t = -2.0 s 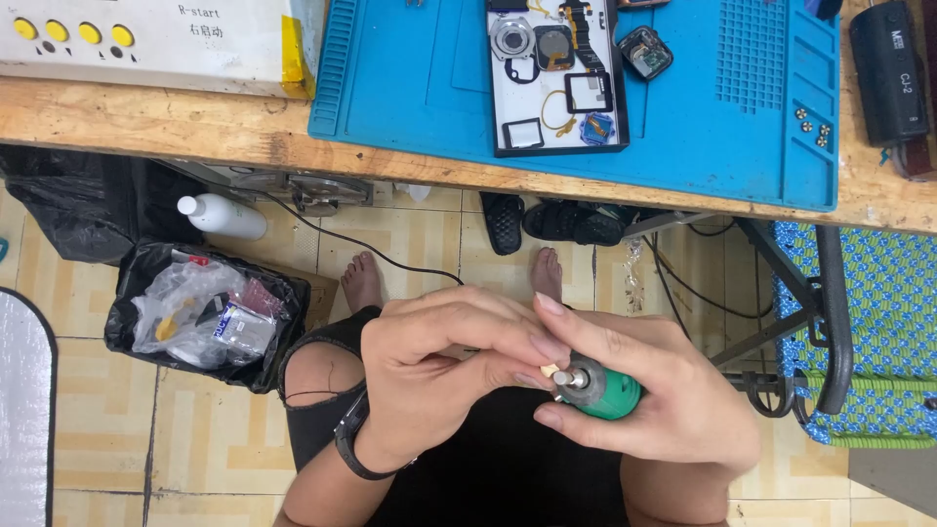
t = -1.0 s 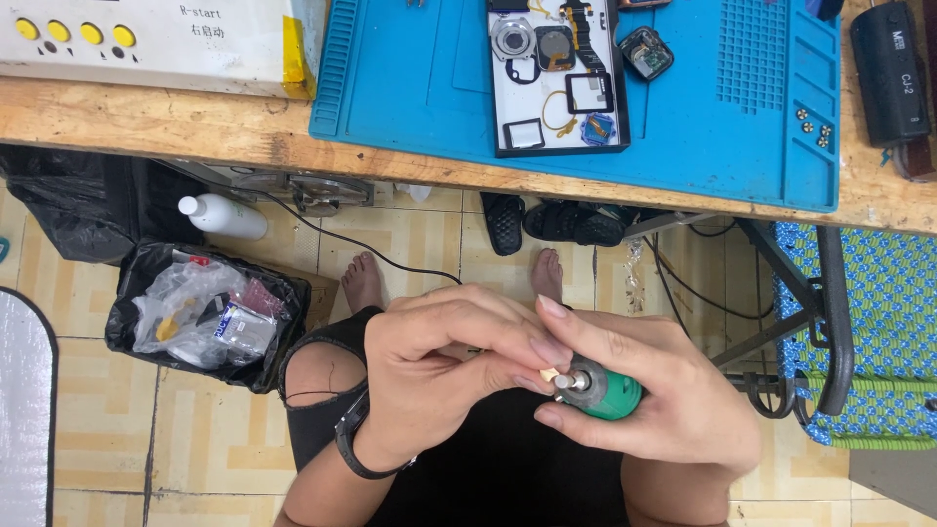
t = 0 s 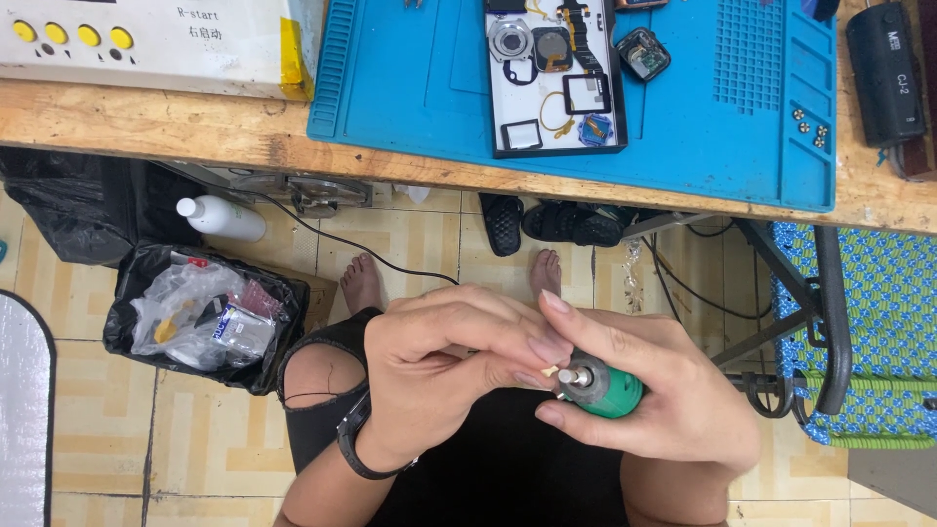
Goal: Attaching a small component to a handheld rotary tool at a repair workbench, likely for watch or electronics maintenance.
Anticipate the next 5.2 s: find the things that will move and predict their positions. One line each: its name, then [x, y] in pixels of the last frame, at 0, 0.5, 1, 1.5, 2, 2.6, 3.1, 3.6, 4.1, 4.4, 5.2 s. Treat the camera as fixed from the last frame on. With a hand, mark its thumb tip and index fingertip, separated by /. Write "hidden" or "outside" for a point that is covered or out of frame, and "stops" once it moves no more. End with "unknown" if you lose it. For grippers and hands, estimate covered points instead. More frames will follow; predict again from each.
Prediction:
green rotary tool: [603, 386] [603, 386] [604, 385] [600, 385] [593, 385] [585, 381] [588, 383] [590, 385] [595, 387] [605, 378] [594, 388]
small cream-colored component: [550, 370] [550, 369] [544, 369] [538, 369] [532, 370] [534, 361] [537, 365] [539, 370] [545, 381] [544, 367] [545, 381]
left hand: [543, 375]/[542, 355] [545, 375]/[543, 354] [536, 367]/[549, 349] [510, 346]/[536, 347] [520, 369]/[534, 354] [525, 365]/[530, 349] [533, 373]/[529, 350] [538, 383]/[528, 358] [541, 391]/[536, 366] [536, 377]/[534, 358] [540, 385]/[544, 368]
right hand: [540, 415]/[545, 296] [540, 412]/[544, 294] [541, 410]/[549, 293] [539, 418]/[544, 298] [533, 417]/[543, 294] [522, 410]/[543, 276] [525, 414]/[540, 286] [529, 416]/[540, 292] [531, 417]/[543, 296] [539, 409]/[562, 283] [530, 416]/[539, 297]

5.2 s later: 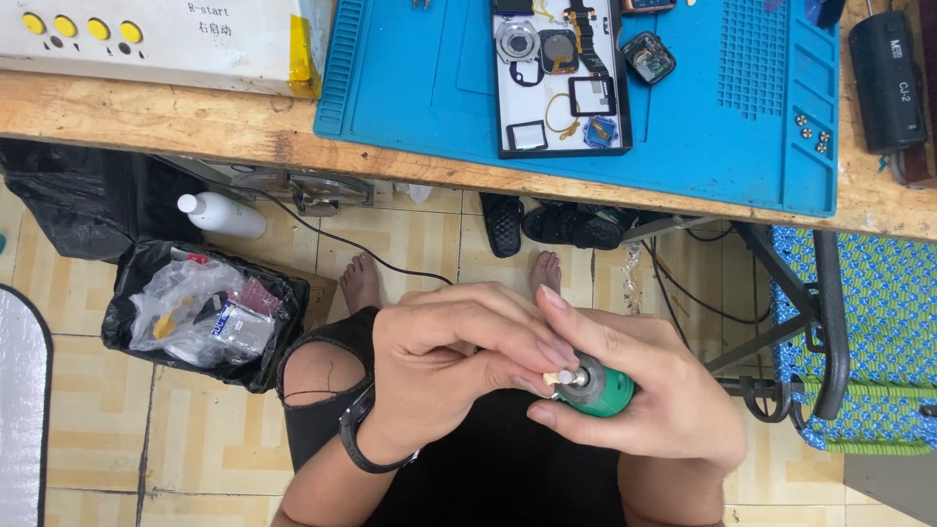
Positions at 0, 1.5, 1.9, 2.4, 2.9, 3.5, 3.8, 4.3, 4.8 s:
green rotary tool: [597, 386] [604, 389] [604, 388] [602, 385] [600, 388] [616, 369] [605, 378] [600, 383] [640, 338]
small cream-colored component: [550, 378] [564, 385] [563, 381] [559, 387] [559, 387] [570, 370] [559, 371] [554, 373] [565, 366]
right hand: [533, 414]/[543, 295] [536, 410]/[551, 310] [538, 411]/[554, 303] [537, 408]/[548, 308] [535, 411]/[545, 311] [553, 409]/[567, 288] [547, 407]/[550, 305] [540, 410]/[534, 308] [581, 368]/[591, 249]

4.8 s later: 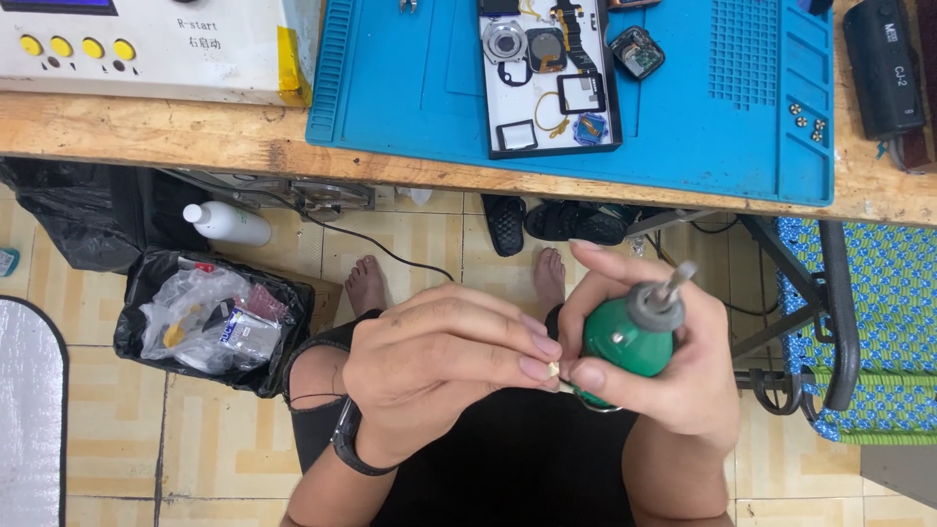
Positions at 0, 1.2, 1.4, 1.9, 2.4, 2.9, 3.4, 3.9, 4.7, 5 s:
green rotary tool: [630, 337] [622, 339] [587, 379] [574, 377] [572, 372] [575, 365] [578, 362] [583, 367] stops
small cream-colored component: [553, 367] [538, 332] [523, 343] [515, 349] [522, 345] [521, 337] [530, 342] stops
left hand: [543, 384]/[542, 369] [539, 335]/[534, 322] [524, 346]/[522, 332] [513, 354]/[513, 332] [522, 348]/[518, 329] [518, 338]/[519, 324] [530, 345]/[527, 331] [534, 349]/[531, 334] [525, 350]/[531, 337] [525, 350]/[526, 335]
right hand: [573, 368]/[579, 250] [556, 379]/[569, 235] [530, 418]/[526, 298] [516, 406]/[518, 289] [516, 403]/[521, 281] [516, 396]/[524, 274] [524, 392]/[534, 269] [525, 395]/[534, 278] stops

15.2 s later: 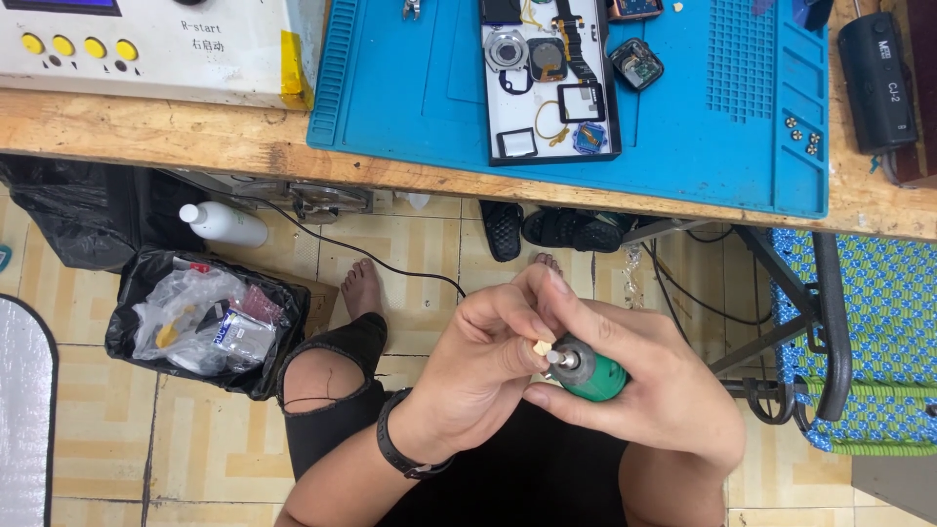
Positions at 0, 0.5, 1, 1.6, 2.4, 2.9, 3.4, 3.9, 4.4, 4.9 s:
green rotary tool: [589, 369] [594, 370] [594, 374] [595, 376] [595, 391] [593, 386] [595, 383] stops
small cream-colored component: [542, 347] [542, 347] [544, 350] [548, 354] [546, 375] [545, 372] [544, 367] stops
left hand: [545, 350]/[535, 340] [544, 348]/[537, 342] [544, 351]/[537, 341] [546, 359]/[540, 345] [538, 371]/[536, 364] [531, 363]/[538, 363] [534, 364]/[541, 359] [539, 367]/[544, 358] [535, 360]/[539, 350] [539, 363]/[548, 354]
right hand: [528, 393]/[544, 277] [535, 397]/[553, 278] [535, 398]/[556, 280] [537, 402]/[556, 286] [539, 412]/[551, 303] [536, 411]/[548, 299] [538, 408]/[550, 296] stops

